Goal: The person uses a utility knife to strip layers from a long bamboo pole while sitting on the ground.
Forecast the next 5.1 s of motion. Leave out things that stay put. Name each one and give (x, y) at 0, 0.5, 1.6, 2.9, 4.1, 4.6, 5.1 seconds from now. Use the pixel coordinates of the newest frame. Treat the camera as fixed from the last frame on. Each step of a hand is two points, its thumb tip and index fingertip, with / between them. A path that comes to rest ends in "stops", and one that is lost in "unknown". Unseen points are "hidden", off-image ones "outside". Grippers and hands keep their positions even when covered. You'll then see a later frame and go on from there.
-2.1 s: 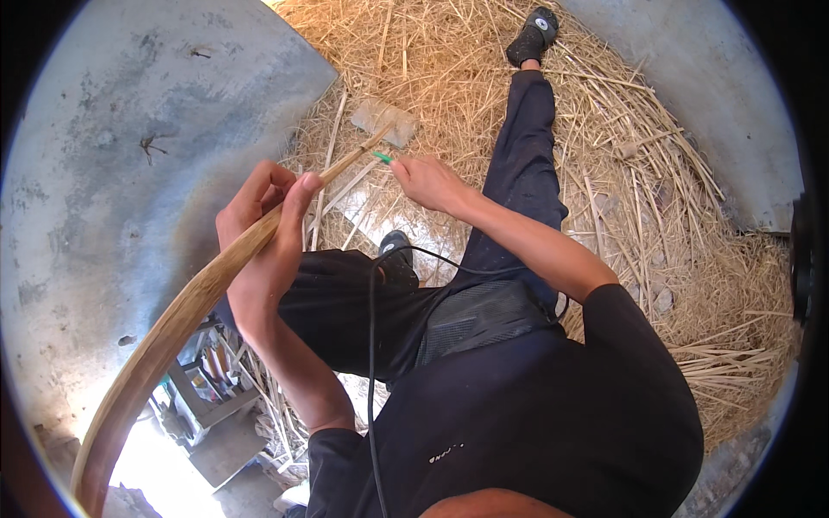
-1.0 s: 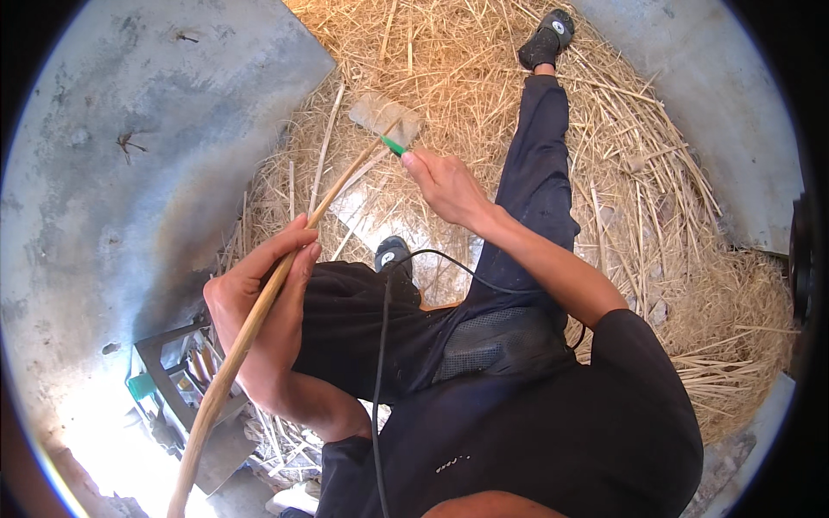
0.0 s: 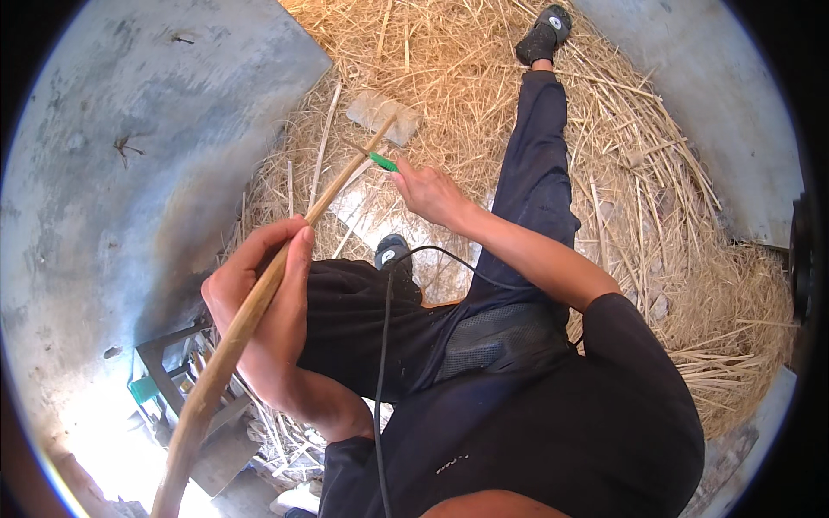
long bamboo pole: (273, 276) (266, 267) (269, 283) (266, 271) (244, 259) (248, 259) (255, 259)
green utility knife: (383, 162) (422, 179) (350, 208) (375, 181) (379, 159) (364, 154) (406, 144)
left hand: (298, 232)/(291, 226) (295, 227)/(288, 222) (301, 236)/(287, 228) (299, 234)/(286, 239) (280, 223)/(269, 232) (281, 221)/(270, 228) (284, 216)/(271, 226)
right hand: (392, 175)/(400, 171) (418, 179)/(427, 185) (372, 213)/(391, 221) (382, 194)/(400, 203) (385, 170)/(410, 186) (366, 161)/(386, 169) (413, 159)/(423, 168)

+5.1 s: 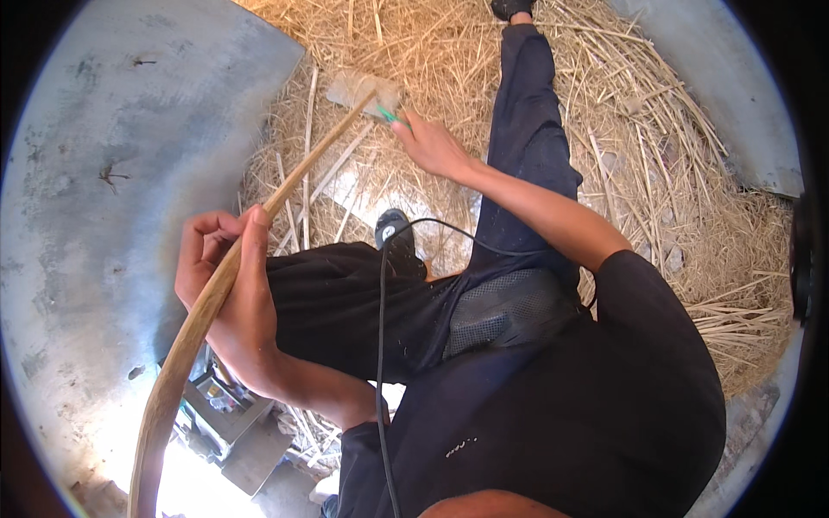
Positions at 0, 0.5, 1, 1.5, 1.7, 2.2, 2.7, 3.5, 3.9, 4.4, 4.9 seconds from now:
long bamboo pole: (233, 262) (228, 261) (239, 261) (245, 258) (246, 264) (250, 260) (251, 262) (253, 256) stops
green utility knife: (389, 115) (330, 166) (350, 164) (375, 136) (345, 148) (371, 135) (359, 125) (356, 121) (368, 157) (368, 119) (368, 121)
left hand: (256, 213)/(245, 225) (251, 198)/(245, 220) (267, 211)/(256, 219) (280, 216)/(264, 220) (279, 222)/(266, 219) (281, 226)/(274, 222) (286, 234)/(280, 228) (291, 225)/(286, 223) (286, 223)/(283, 219) (288, 219)/(282, 228) (281, 216)/(274, 226)
right hand: (398, 130)/(410, 138) (350, 180)/(367, 180) (368, 175)/(382, 176) (379, 147)/(393, 152) (363, 160)/(379, 168) (376, 147)/(390, 151) (371, 135)/(387, 142) (371, 140)/(375, 132) (391, 165)/(402, 162) (386, 145)/(395, 140) (391, 142)/(396, 138)

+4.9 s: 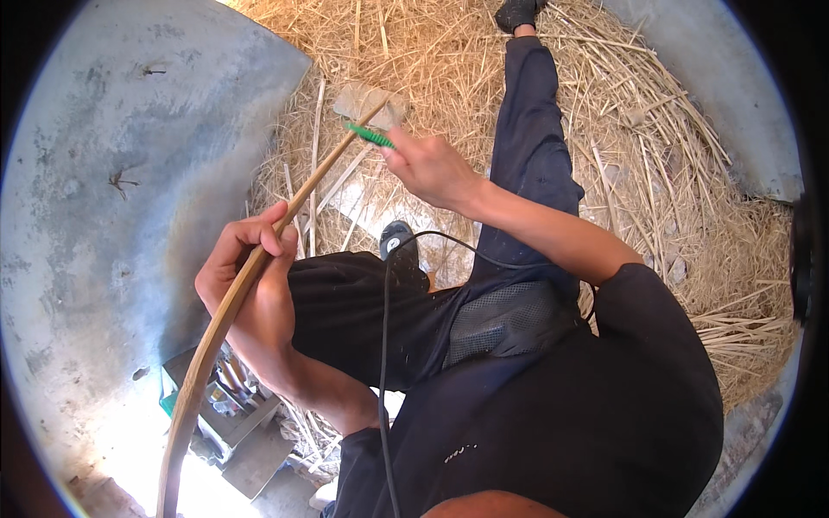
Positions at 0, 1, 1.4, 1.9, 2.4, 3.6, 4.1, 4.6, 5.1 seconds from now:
long bamboo pole: (254, 265) (252, 264) (251, 262) (245, 263) (249, 261) (236, 279) (267, 330) (272, 301) (266, 310)
green utility knife: (373, 136) (386, 148) (390, 139) (367, 140) (433, 120) (374, 157) (355, 190) (363, 222) (376, 220)
left hand: (287, 231)/(280, 240) (287, 229)/(281, 238) (287, 225)/(279, 233) (280, 225)/(274, 234) (284, 228)/(275, 236) (263, 239)/(248, 226) outside/(207, 484) (218, 448)/(241, 375) (213, 495)/(236, 417)
right hand: (396, 157)/(400, 153) (395, 163)/(413, 163) (397, 154)/(414, 154) (379, 155)/(394, 155) (438, 132)/(453, 144) (384, 170)/(404, 168) (372, 206)/(394, 203) (386, 238)/(407, 231) (387, 236)/(406, 228)

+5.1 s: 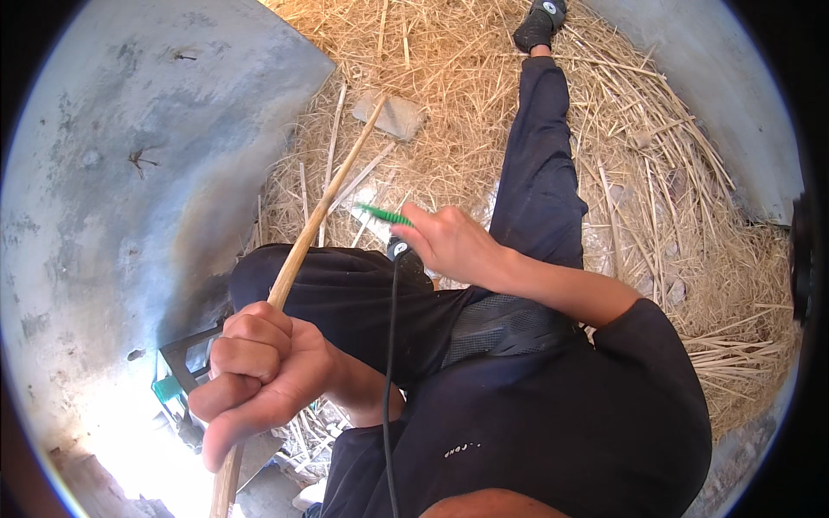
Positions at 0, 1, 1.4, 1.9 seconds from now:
long bamboo pole: (285, 278) (281, 284) (259, 273) (277, 278)
green utility knife: (387, 216) (361, 224) (365, 223) (374, 179)
left hand: (207, 456)/(241, 380) (199, 436)/(239, 381) (171, 384)/(224, 338) (179, 359)/(248, 346)
right hand: (397, 232)/(415, 227) (379, 232)/(398, 225) (377, 237)/(395, 236) (384, 189)/(405, 186)

